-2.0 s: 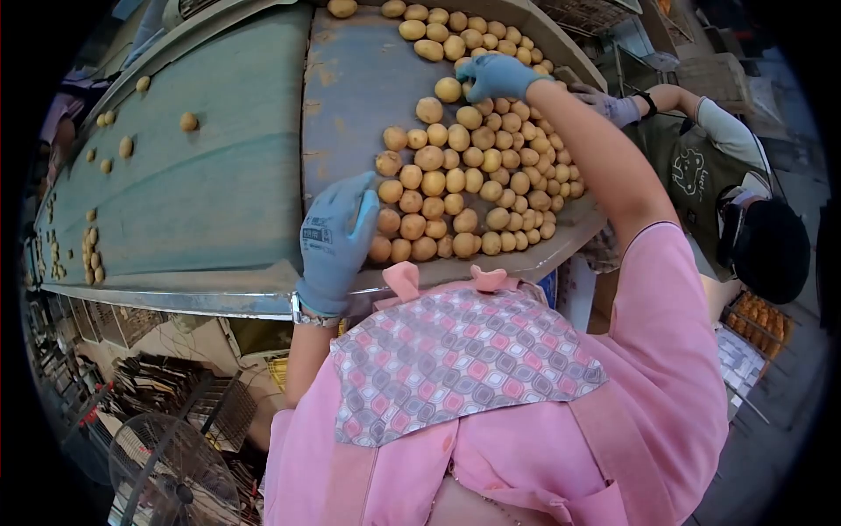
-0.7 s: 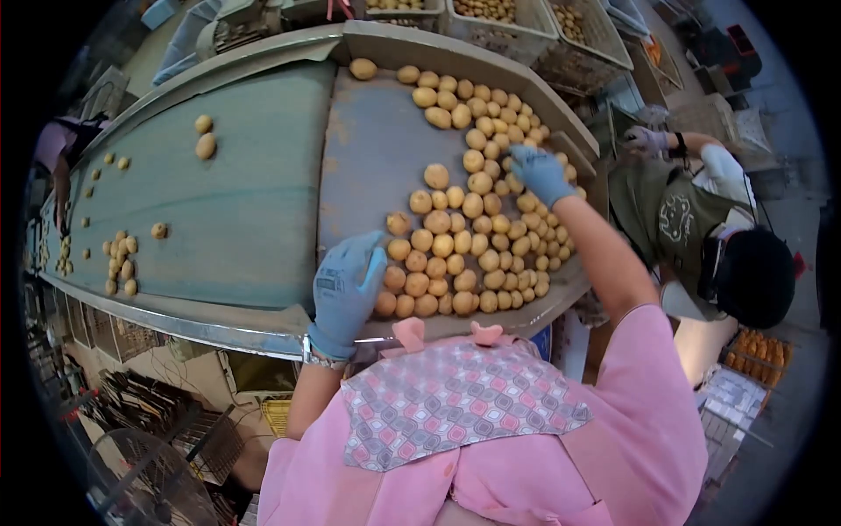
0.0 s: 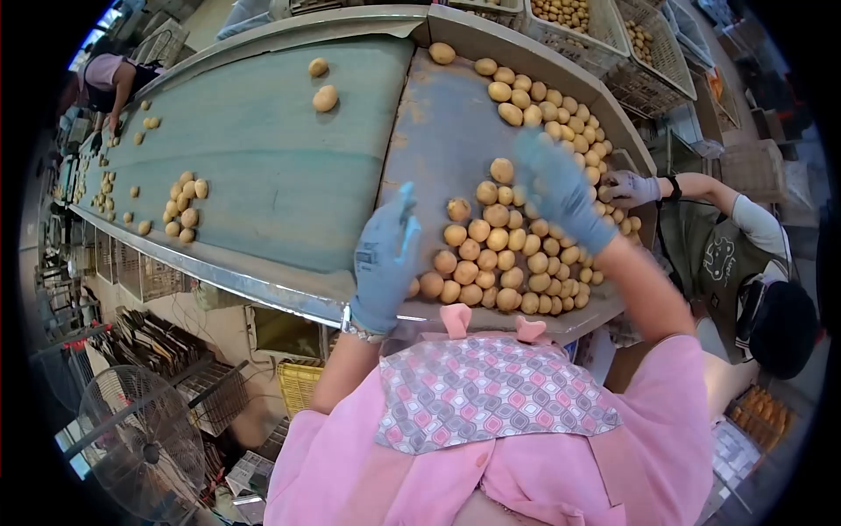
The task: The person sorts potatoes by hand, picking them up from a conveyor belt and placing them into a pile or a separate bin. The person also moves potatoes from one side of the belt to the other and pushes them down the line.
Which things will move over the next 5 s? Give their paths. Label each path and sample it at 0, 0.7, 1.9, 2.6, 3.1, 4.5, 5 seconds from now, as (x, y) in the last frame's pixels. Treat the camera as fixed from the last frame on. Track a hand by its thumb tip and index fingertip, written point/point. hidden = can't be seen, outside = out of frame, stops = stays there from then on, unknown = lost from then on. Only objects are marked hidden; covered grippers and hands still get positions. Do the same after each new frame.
left hand: (410, 222)/(406, 186) (376, 212)/(373, 178) (385, 211)/(383, 178) (452, 236)/(430, 189) (434, 215)/(415, 181) (480, 253)/(481, 239) (456, 223)/(459, 201)
right hand: (517, 188)/(511, 166) (490, 208)/(480, 202) (538, 224)/(528, 220) (528, 199)/(525, 169) (598, 99)/(615, 74) (505, 260)/(500, 243) (594, 117)/(598, 107)

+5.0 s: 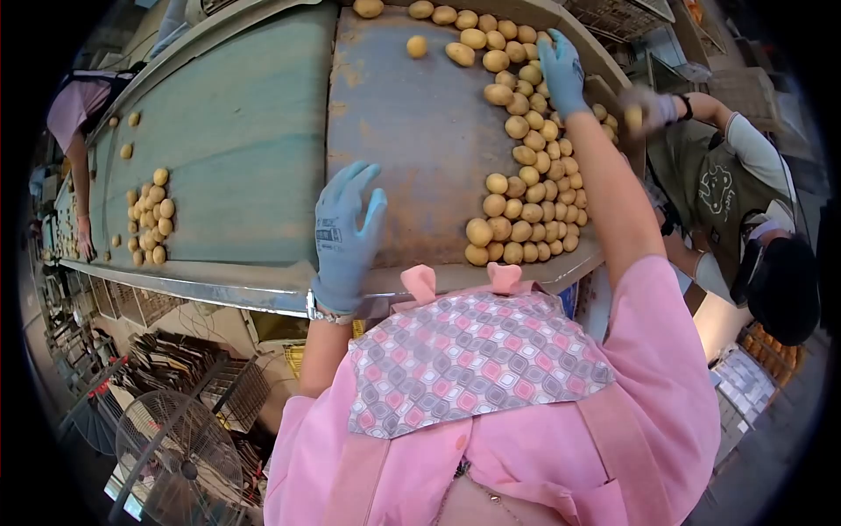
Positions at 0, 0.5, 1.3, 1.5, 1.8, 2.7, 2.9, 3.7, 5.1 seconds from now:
brownish potato: hidden hidden hidden hidden hidden (373, 93) (183, 245) (138, 289) (190, 346)
brownish potato: hidden hidden hidden hidden (192, 239) (192, 239) (192, 239) (170, 262) (204, 348)
left hand: (379, 195)/(376, 170) (354, 199)/(353, 173) (300, 211)/(302, 189) (293, 213)/(293, 191) (265, 219)/(269, 196) (150, 239)/(183, 204) (163, 227)/(195, 199) (112, 271)/(118, 245) (177, 357)/(176, 348)
right hand: (540, 40)/(545, 29) (470, 234)/(454, 216) (546, 122)/(543, 112) (533, 127)/(539, 118) (511, 95)/(517, 97) (361, 102)/(365, 84) (201, 234)/(188, 191) (333, 138)/(333, 115) (142, 101)/(138, 68)

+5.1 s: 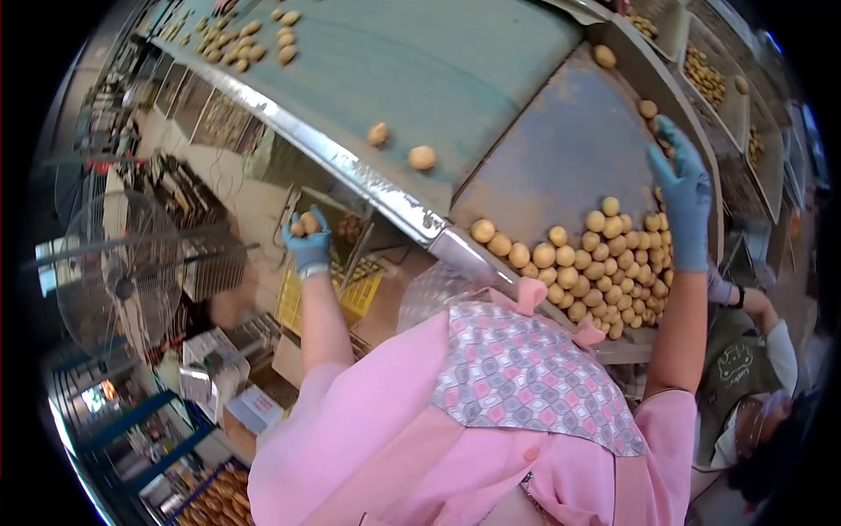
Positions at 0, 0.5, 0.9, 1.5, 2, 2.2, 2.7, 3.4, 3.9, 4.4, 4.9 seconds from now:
yellow potato: (422, 158) (524, 223) hidden hidden hidden hidden hidden hidden hidden hidden hidden
blemished potato: (378, 134) (378, 134) (378, 134) (566, 223) (572, 233) hidden hidden hidden hidden hidden hidden
brownish potato: hidden hidden hidden hidden hidden hidden (571, 186) (512, 204) hidden hidden hidden
left hand: (286, 221)/(291, 212) (533, 258)/(551, 218) (294, 213)/(281, 210) (505, 178)/(511, 143) (502, 178)/(508, 148) (505, 180)/(511, 152) (511, 177)/(520, 157) (531, 213)/(538, 184) (292, 162)/(288, 149) (296, 189)/(281, 195) (437, 129)/(409, 99)
right hand: (654, 148)/(660, 120) (562, 177)/(510, 190) (610, 264)/(603, 250) (553, 235)/(555, 207) (562, 277)/(559, 250) (582, 234)/(603, 206) (570, 202)/(571, 171) (648, 196)/(645, 189) (608, 235)/(614, 209) (541, 283)/(534, 259) (576, 273)/(584, 242)

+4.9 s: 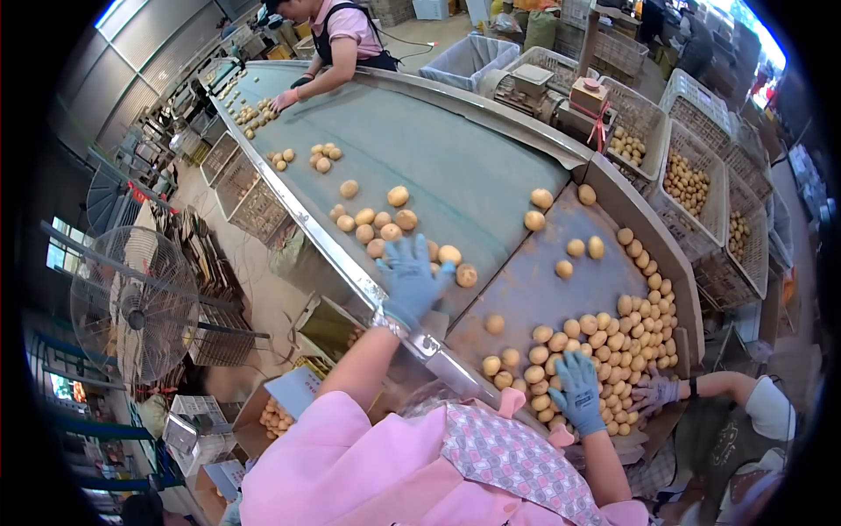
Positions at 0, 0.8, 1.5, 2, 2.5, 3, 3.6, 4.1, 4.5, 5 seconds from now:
cardboard box of potatoes: hidden hidden (589, 468) (536, 516) (535, 512) (541, 518) (554, 505) stops
left hand: (437, 265)/(419, 238) (507, 436)/(532, 419) (510, 408)/(518, 408) (514, 399)/(519, 394) (510, 400)/(516, 396) (512, 404)/(522, 400) (511, 416)/(522, 416) (517, 418)/(533, 402) (542, 344)/(544, 337) (561, 364)/(579, 338)
right hand: (551, 386)/(558, 359) (624, 447)/(627, 441) (559, 485)/(561, 483) outside outside (498, 518)/(504, 514) (603, 475)/(608, 467) (600, 446)/(605, 438) (599, 446)/(605, 436) (566, 363)/(547, 363)

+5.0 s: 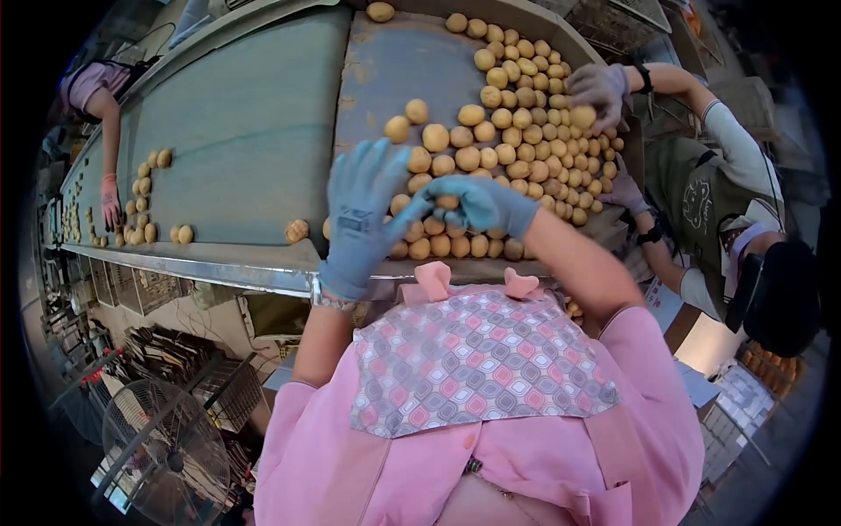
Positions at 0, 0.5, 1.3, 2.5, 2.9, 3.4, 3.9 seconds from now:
brownish potato: (448, 201) (304, 204) hidden hidden hidden hidden hidden
round yellow potato: hidden hidden (388, 95) (288, 77) (191, 178) (160, 278) (137, 284)
left hand: (414, 193)/(405, 151) (315, 183)/(304, 155) (237, 246)/(226, 221) (209, 265)/(198, 245) (184, 255)/(165, 217) (167, 275)/(164, 244) (132, 297)/(133, 271)
right hand: (435, 182)/(418, 195) (405, 256)/(376, 244) (397, 238)/(374, 218) (307, 84)/(310, 57) (215, 199)/(215, 172) (327, 93)/(327, 90) (350, 67)/(356, 35)

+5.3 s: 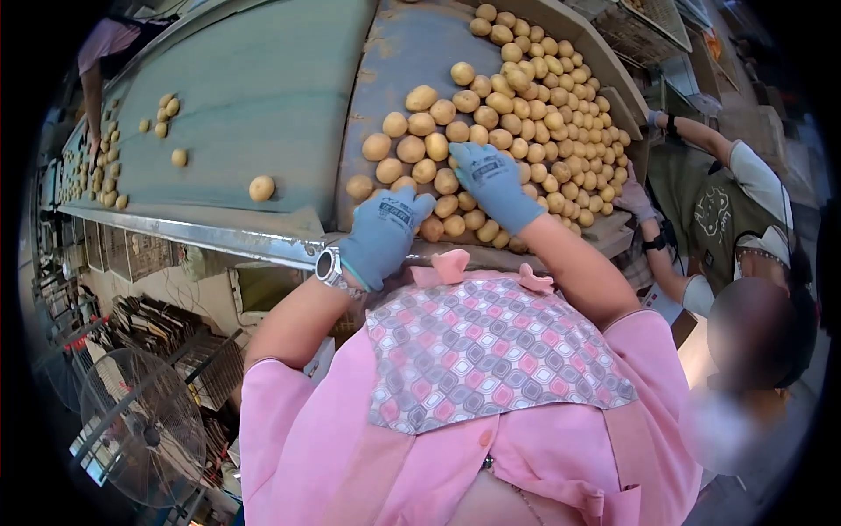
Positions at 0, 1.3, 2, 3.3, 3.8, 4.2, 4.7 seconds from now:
brownish potato: hidden hidden hidden (562, 165) (433, 193) (286, 218) hidden
yellow potato: hidden hidden hidden hidden (504, 88) (258, 179) hidden
left hand: (409, 234)/(424, 205) (249, 294)/(242, 300) (232, 316)/(224, 301) (457, 154)/(479, 148) (442, 179)/(446, 144) (237, 191)/(262, 155) (217, 291)/(220, 285)
right hand: (458, 169)/(453, 152) (368, 201)/(341, 193) (504, 172)/(508, 134) (550, 170)/(557, 155) (498, 106)/(497, 77) (493, 46)/(487, 35) (435, 49)/(433, 36)

